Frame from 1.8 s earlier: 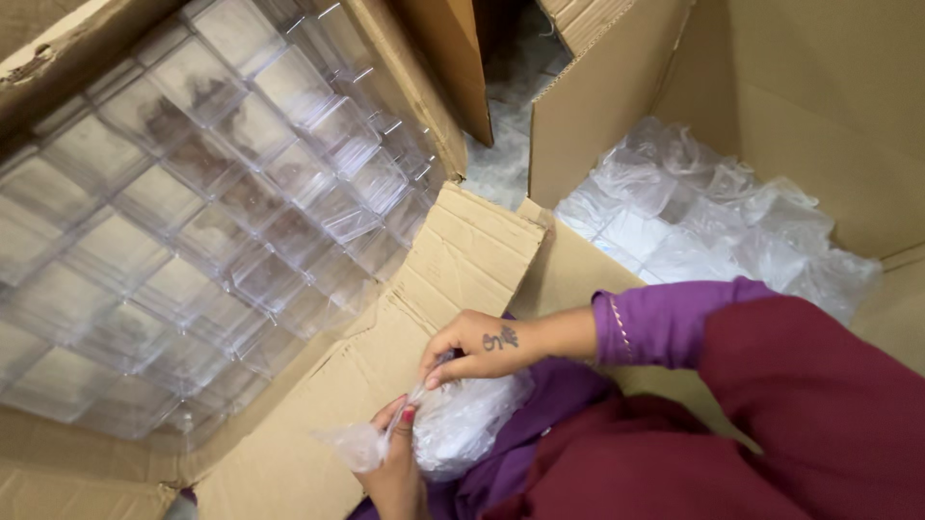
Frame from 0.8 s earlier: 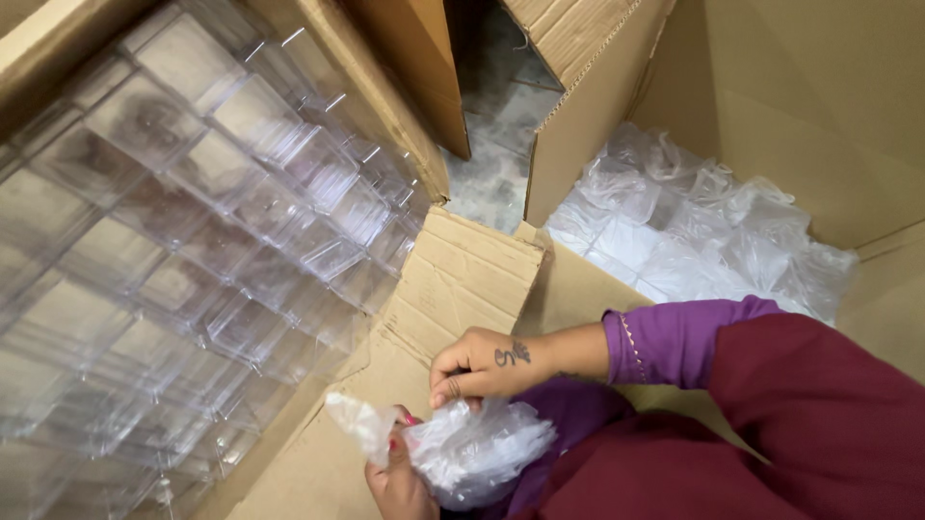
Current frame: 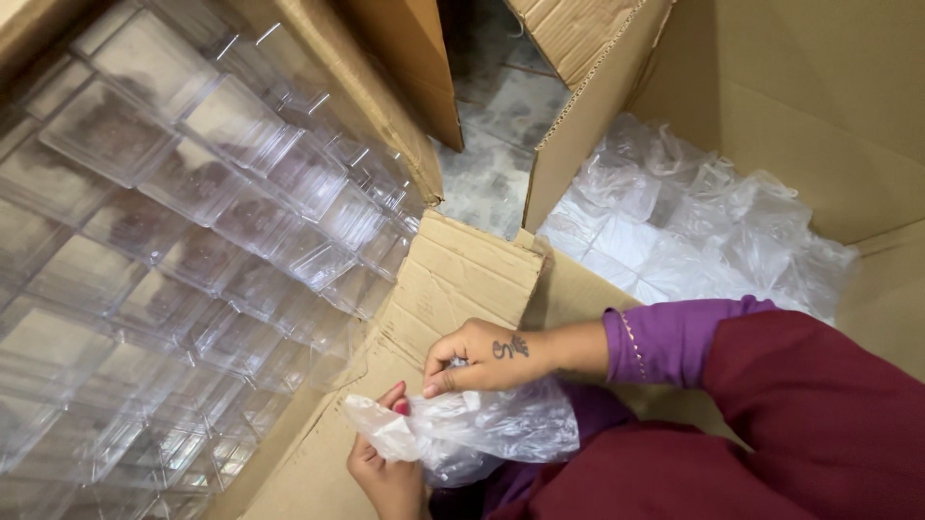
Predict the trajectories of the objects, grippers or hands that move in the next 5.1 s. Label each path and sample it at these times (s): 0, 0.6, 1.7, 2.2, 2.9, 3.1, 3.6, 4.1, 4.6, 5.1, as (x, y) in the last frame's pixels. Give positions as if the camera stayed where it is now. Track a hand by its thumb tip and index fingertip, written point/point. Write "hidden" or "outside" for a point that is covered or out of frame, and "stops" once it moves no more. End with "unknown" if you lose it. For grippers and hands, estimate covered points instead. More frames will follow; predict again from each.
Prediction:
bundle of thin plastic bags: (470, 441) (469, 444) (483, 497) (489, 478) (516, 447) (518, 462) (489, 463) (446, 497) (475, 436) (493, 450)
clear plastic bag: hidden hidden hidden hidden hidden hidden hidden (432, 341) (492, 392) (483, 397)
clear plastic bag: (379, 426) (364, 472) outside (364, 485) (431, 454) (434, 440) (389, 473) outside (413, 364) (392, 382)
left hand: (408, 412)/(401, 394) (401, 422)/(398, 407) (431, 472)/(416, 509) (458, 435)/(407, 425) (485, 419)/(465, 405) (477, 426)/(466, 415) (433, 420)/(425, 406) (427, 492)/(426, 487) (486, 408)/(429, 392) (447, 408)/(426, 400)
right hand: (435, 393)/(435, 388) (449, 405)/(399, 371) (453, 417)/(480, 421) (463, 412)/(442, 399) (451, 378)/(456, 379) (462, 385)/(460, 381) (490, 470)/(442, 418) (458, 302)/(438, 295) (451, 365)/(448, 350) (481, 416)/(446, 385)

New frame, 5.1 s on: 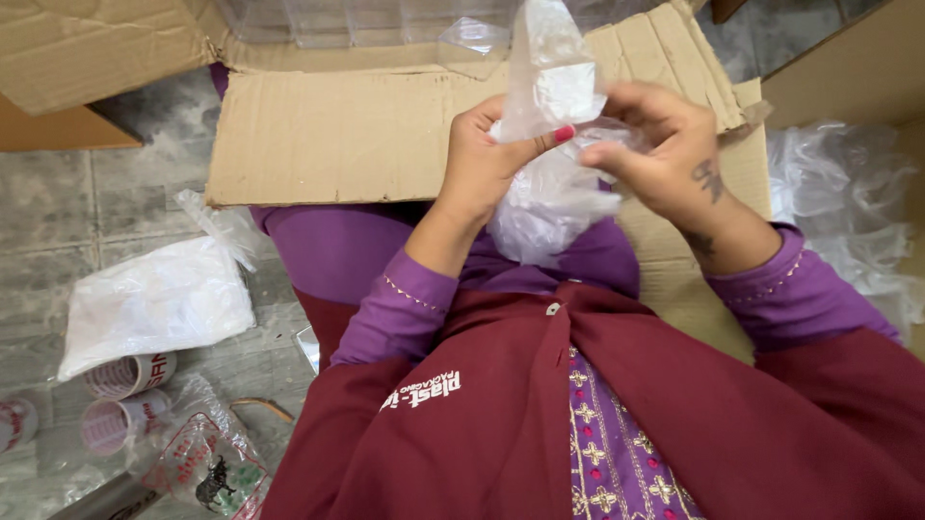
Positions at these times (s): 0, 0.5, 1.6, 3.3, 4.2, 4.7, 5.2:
bundle of thin plastic bags: (546, 205) (561, 216) (515, 96) (484, 227) (503, 224) (556, 238) (555, 262)
clear plastic bag: (600, 152) (592, 154) outside hidden hidden hidden hidden
clear plastic bag: (549, 69) (558, 73) outside (407, 93) (431, 122) (554, 129) (621, 166)
left hand: (556, 138)/(550, 116) (559, 142)/(566, 132) outside (430, 111)/(435, 119) (473, 165)/(474, 128) (568, 161)/(562, 133) (607, 227)/(600, 198)
right hand: (597, 152)/(599, 103) (610, 119)/(605, 140) outside (923, 409)/outside (896, 417)/(918, 413) (861, 140)/(887, 101) (653, 139)/(650, 113)

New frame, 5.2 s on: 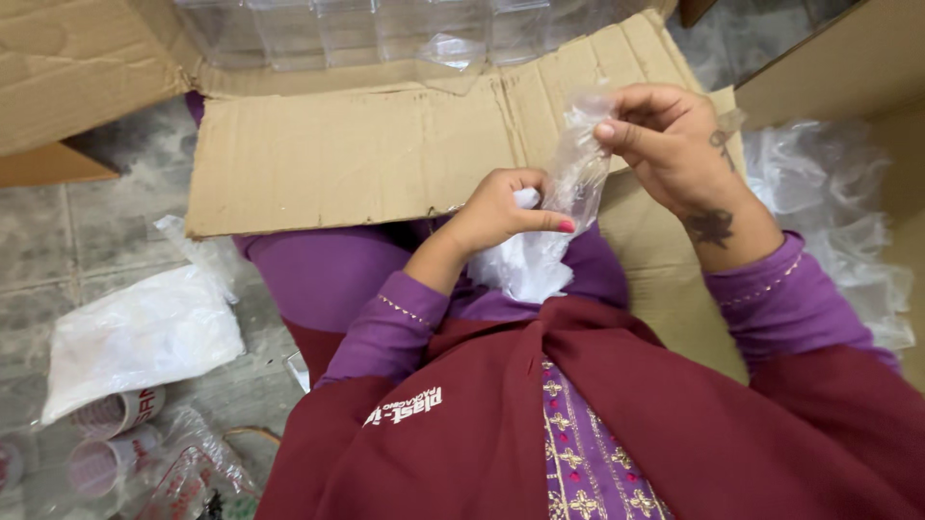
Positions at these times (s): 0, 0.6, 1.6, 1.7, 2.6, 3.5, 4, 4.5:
bundle of thin plastic bags: (523, 260) (524, 223) (539, 231) (536, 230) (538, 55) (537, 144) (398, 147) (487, 171)
clear plastic bag: (581, 159) (569, 154) (567, 167) (565, 175) outside (565, 60) (476, 166) (711, 146)
clear plastic container: hidden hidden hidden hidden hidden (569, 61) (480, 179) (709, 153)
left hand: (572, 222)/(564, 193) (533, 117)/(540, 111) (552, 141)/(556, 135) (546, 135)/(549, 135) outside outside (476, 37)/(476, 26) (479, 104)/(471, 41)
right hand: (609, 129)/(604, 103) (595, 141)/(608, 123) (574, 166)/(579, 142) (576, 155)/(571, 147) outside (631, 2)/(621, 8) (485, 195)/(501, 122) (681, 167)/(759, 126)

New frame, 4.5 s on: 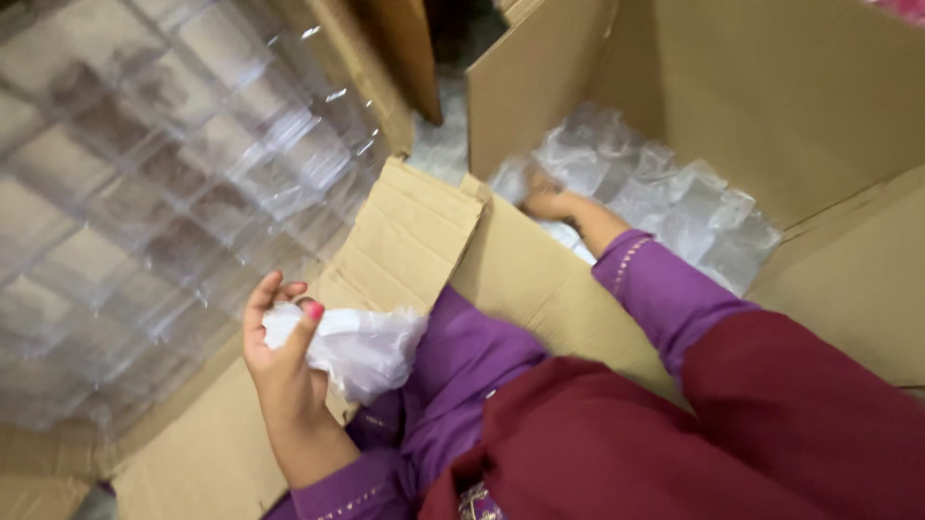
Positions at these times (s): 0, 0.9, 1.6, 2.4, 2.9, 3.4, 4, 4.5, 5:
bundle of thin plastic bags: (361, 347) (305, 383) (366, 351) (400, 363) (377, 385) (364, 388) (414, 407) (397, 242) (384, 221)
clear plastic bag: hidden hidden (443, 387) (432, 329) (413, 377) (419, 375) (402, 345) (341, 178) (343, 155)
left hand: (315, 312)/(276, 279) (216, 366)/(170, 362) (373, 328)/(348, 318) (383, 328)/(380, 316) (365, 347)/(368, 338) (364, 367)/(368, 361) (327, 383)/(363, 387) (306, 189)/(315, 189) (306, 149)/(306, 163)
right hand: (511, 208)/(533, 146) (389, 390)/(371, 388) (405, 382)/(396, 349) (404, 315)/(387, 289) (401, 327)/(400, 329) (413, 296)/(399, 300) (427, 283)/(422, 302) (319, 146)/(335, 103) (322, 123)/(342, 120)

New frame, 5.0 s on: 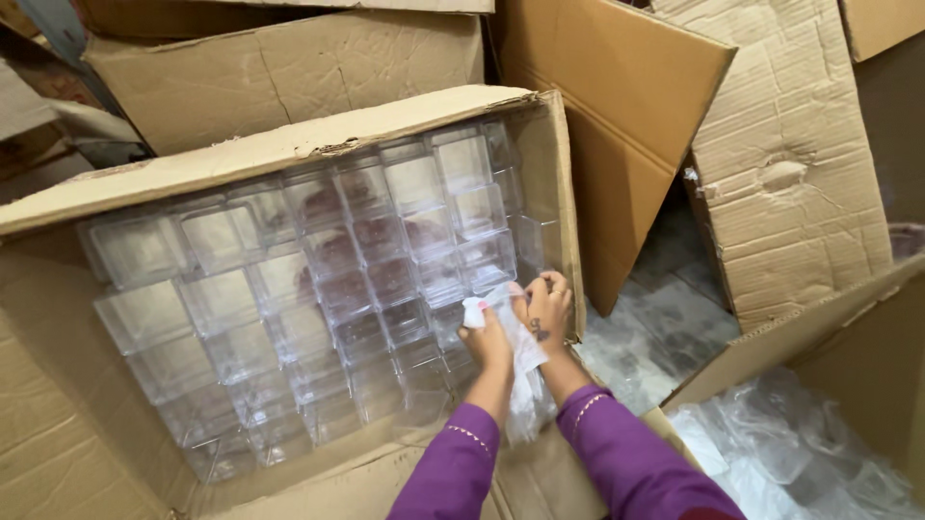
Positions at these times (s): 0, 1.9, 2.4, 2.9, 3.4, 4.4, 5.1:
bundle of thin plastic bags: (520, 390) (441, 486) outside outside outside outside outside
left hand: (485, 300)/(476, 307) (454, 479)/(426, 445) (434, 510)/(412, 476) outside/(437, 494) (462, 519)/(465, 501) (458, 506)/(443, 503) (471, 494)/(468, 488)
right hand: (512, 290)/(528, 292) (731, 356)/(764, 338) (515, 502)/(511, 441) outside/(475, 472) outside (494, 378)/(471, 345) (441, 397)/(425, 355)

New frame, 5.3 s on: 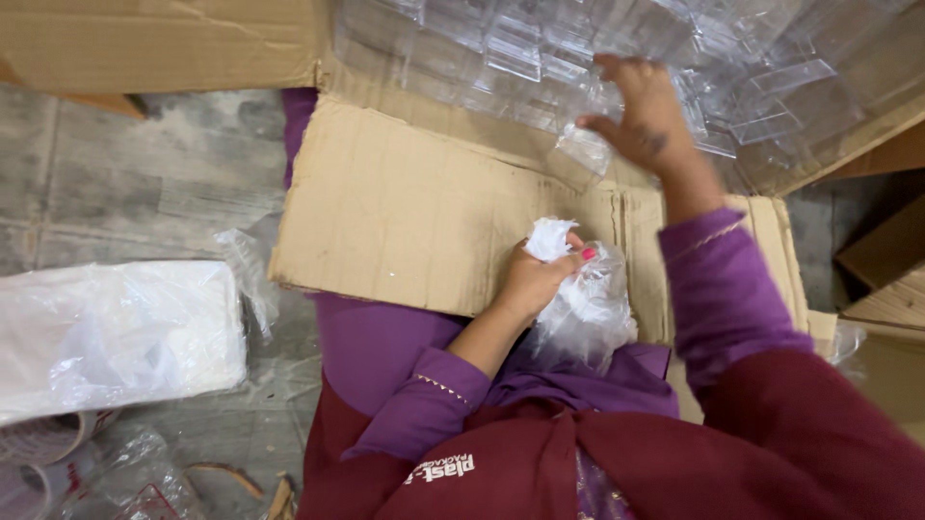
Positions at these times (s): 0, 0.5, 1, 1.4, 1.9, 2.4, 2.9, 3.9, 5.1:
bundle of thin plastic bags: (581, 296) (579, 294) (581, 283) (558, 305) (572, 348) (495, 292) (528, 307) (547, 337) (552, 306)
clear plastic bag: (596, 296) (594, 301) (596, 305) (575, 297) (626, 289) (545, 224) (596, 220) (614, 272) hidden
clear plastic container: (578, 156) (578, 156) (578, 156) (578, 156) (578, 156) (578, 156) (581, 244) (581, 278) hidden
left hand: (585, 256)/(577, 249) (588, 250)/(582, 244) (585, 244)/(579, 231) (583, 259)/(577, 252) (586, 255)/(594, 248) (512, 191)/(488, 178) (549, 234)/(559, 208) (578, 247)/(587, 225) (565, 276)/(563, 219)
right hand: (577, 122)/(597, 55) (547, 136)/(552, 62) (550, 118)/(586, 67) (607, 264)/(611, 273) (693, 271)/(672, 291) (602, 242)/(631, 209) (613, 244)/(629, 218) (619, 259)/(610, 243) (810, 375)/(824, 377)

